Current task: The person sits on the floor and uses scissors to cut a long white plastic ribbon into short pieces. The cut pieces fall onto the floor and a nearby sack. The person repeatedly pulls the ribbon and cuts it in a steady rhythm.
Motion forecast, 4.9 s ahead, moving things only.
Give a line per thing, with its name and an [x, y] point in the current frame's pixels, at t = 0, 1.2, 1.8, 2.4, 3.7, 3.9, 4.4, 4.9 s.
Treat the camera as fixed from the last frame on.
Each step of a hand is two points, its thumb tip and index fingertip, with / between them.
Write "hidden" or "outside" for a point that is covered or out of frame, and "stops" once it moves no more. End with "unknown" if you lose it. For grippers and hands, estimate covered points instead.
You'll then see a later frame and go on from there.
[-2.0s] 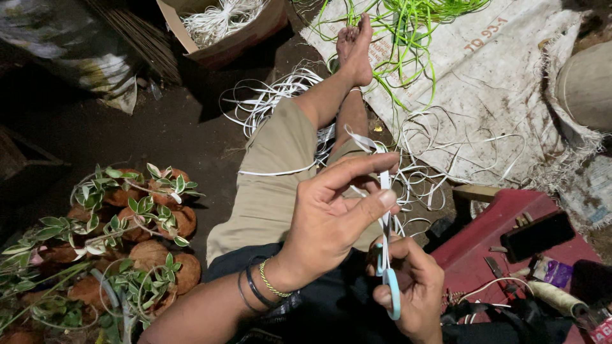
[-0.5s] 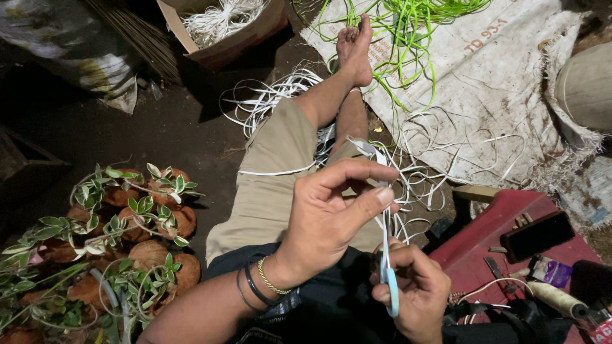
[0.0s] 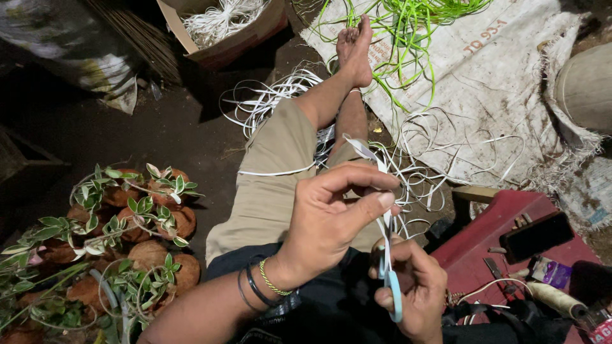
left hand: [386, 199]/[393, 182] [388, 199]/[395, 181] [385, 191]/[393, 174] [386, 194]/[392, 176] [380, 189]/[387, 162] [377, 180]/[385, 165] [384, 197]/[392, 182] [381, 182]/[390, 166]
right hand: [379, 293]/[382, 262] [379, 293]/[379, 258] [376, 292]/[381, 272] [375, 292]/[381, 269] [370, 283]/[382, 270] [367, 288]/[380, 274] [380, 290]/[381, 259] [374, 297]/[381, 275]

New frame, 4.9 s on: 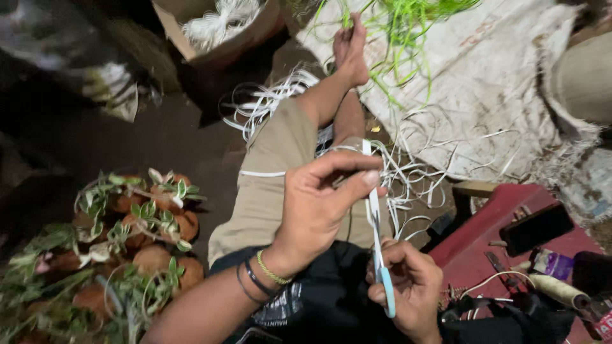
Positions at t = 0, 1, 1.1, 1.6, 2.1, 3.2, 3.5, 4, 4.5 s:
light blue scissors: [381, 262] [382, 265] [381, 266] [378, 263] [365, 252] [361, 252] [352, 255] [333, 267] [327, 263]
long white plastic ribbon: [372, 186] [380, 194] [378, 187] [371, 195] [363, 190] [355, 180] [345, 186] [338, 208] [328, 202]
left hand: [373, 177]/[381, 161] [380, 197]/[389, 178] [376, 198]/[381, 169] [372, 195]/[379, 175] [366, 177]/[375, 160] [357, 182]/[363, 150] [347, 191]/[353, 167] [340, 209]/[343, 198] [330, 199]/[333, 187]
right hand: [371, 291]/[378, 270] [369, 297]/[377, 270] [366, 296]/[376, 270] [370, 291]/[371, 256] [358, 277]/[360, 246] [360, 279]/[349, 249] [353, 283]/[342, 251] [326, 295]/[327, 265] [322, 286]/[326, 266]

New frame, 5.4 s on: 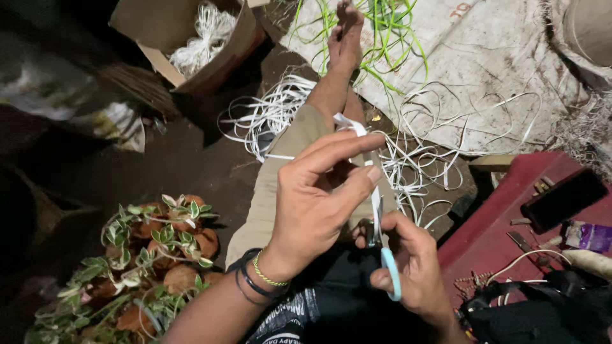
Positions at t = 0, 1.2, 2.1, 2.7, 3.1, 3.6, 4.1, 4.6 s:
light blue scissors: [382, 245] [386, 270] stops
long white plastic ribbon: [372, 175] [376, 186] [371, 182] [362, 180] [367, 182] [361, 178] [370, 192] [366, 188]
left hand: [375, 175]/[376, 141] [375, 190]/[384, 163] [372, 194]/[376, 156] [363, 184]/[371, 155] [370, 198]/[372, 158] [366, 194]/[365, 152] [371, 200]/[374, 172] [369, 198]/[372, 170]
right hand: [372, 276]/[368, 234] [381, 320]/[379, 273] [388, 310]/[371, 258] [371, 313]/[376, 273] [387, 317]/[375, 259] [376, 311]/[379, 274] [390, 314]/[373, 251] [381, 312]/[380, 271]

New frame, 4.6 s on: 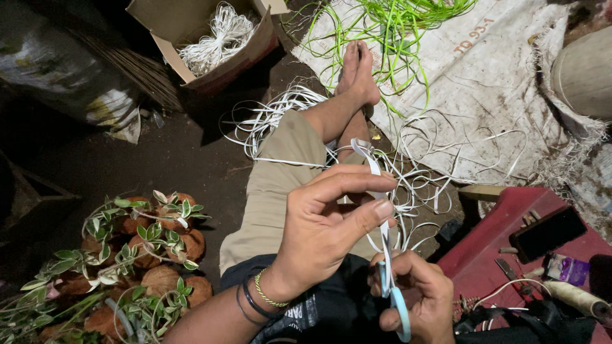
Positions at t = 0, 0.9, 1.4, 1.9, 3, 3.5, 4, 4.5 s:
long white plastic ribbon: [382, 201] [385, 204] [382, 203] [384, 205] [384, 206] [373, 196] [385, 208] [373, 191]
left hand: [383, 210]/[388, 183] [387, 212]/[392, 192] [383, 210]/[390, 189] [384, 209]/[388, 191] [387, 214]/[390, 196] [375, 195]/[383, 176] [384, 213]/[391, 193] [376, 193]/[381, 167]
right hand: [387, 323]/[384, 282] [393, 326]/[382, 273] [384, 321]/[382, 284] [391, 321]/[384, 278] [387, 324]/[381, 279] [373, 316]/[383, 287] [387, 322]/[383, 277] [375, 316]/[384, 285]

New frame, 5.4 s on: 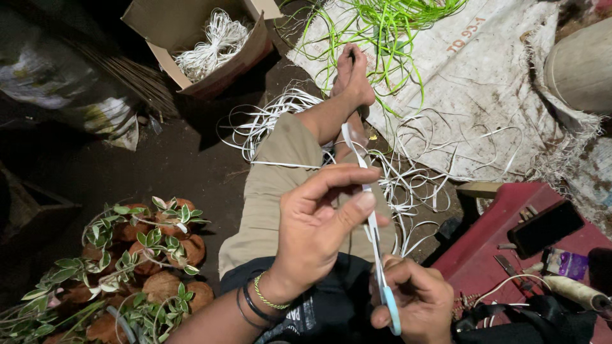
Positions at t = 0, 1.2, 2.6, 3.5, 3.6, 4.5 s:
long white plastic ribbon: [368, 196] [364, 195] [380, 209] [375, 201] [372, 196] [377, 201]
left hand: [367, 202]/[374, 176] [367, 191]/[371, 172] [383, 216]/[385, 192] [375, 206]/[382, 187] [371, 205]/[375, 176] [376, 211]/[380, 186]
right hand: [374, 323]/[381, 286] [366, 315]/[378, 286] [387, 321]/[382, 278] [376, 318]/[381, 286] stops

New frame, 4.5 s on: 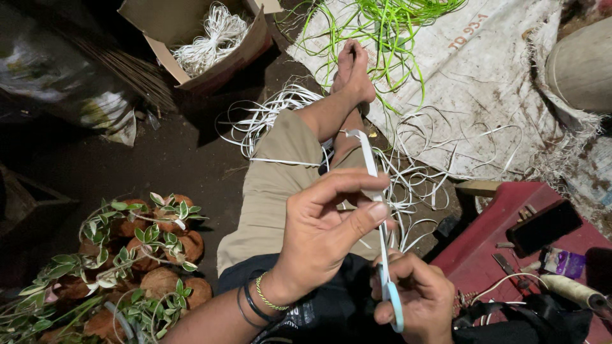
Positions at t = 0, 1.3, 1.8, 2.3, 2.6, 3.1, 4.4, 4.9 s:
long white plastic ribbon: [379, 201] [363, 189] [380, 208] [370, 193] [382, 204] [377, 199] [378, 204] [374, 195]
left hand: [378, 211]/[381, 185] [365, 189]/[370, 170] [378, 213]/[385, 196] [370, 195]/[377, 174] [385, 218]/[386, 177] [378, 206]/[383, 181] [377, 208]/[385, 188] [378, 208]/[379, 167]
right hand: [379, 318]/[382, 281] [365, 312]/[380, 287] [383, 319]/[378, 272] [371, 311]/[381, 283] [388, 318]/[381, 274] [380, 316]/[382, 279] [377, 313]/[382, 276] [375, 310]/[382, 275]

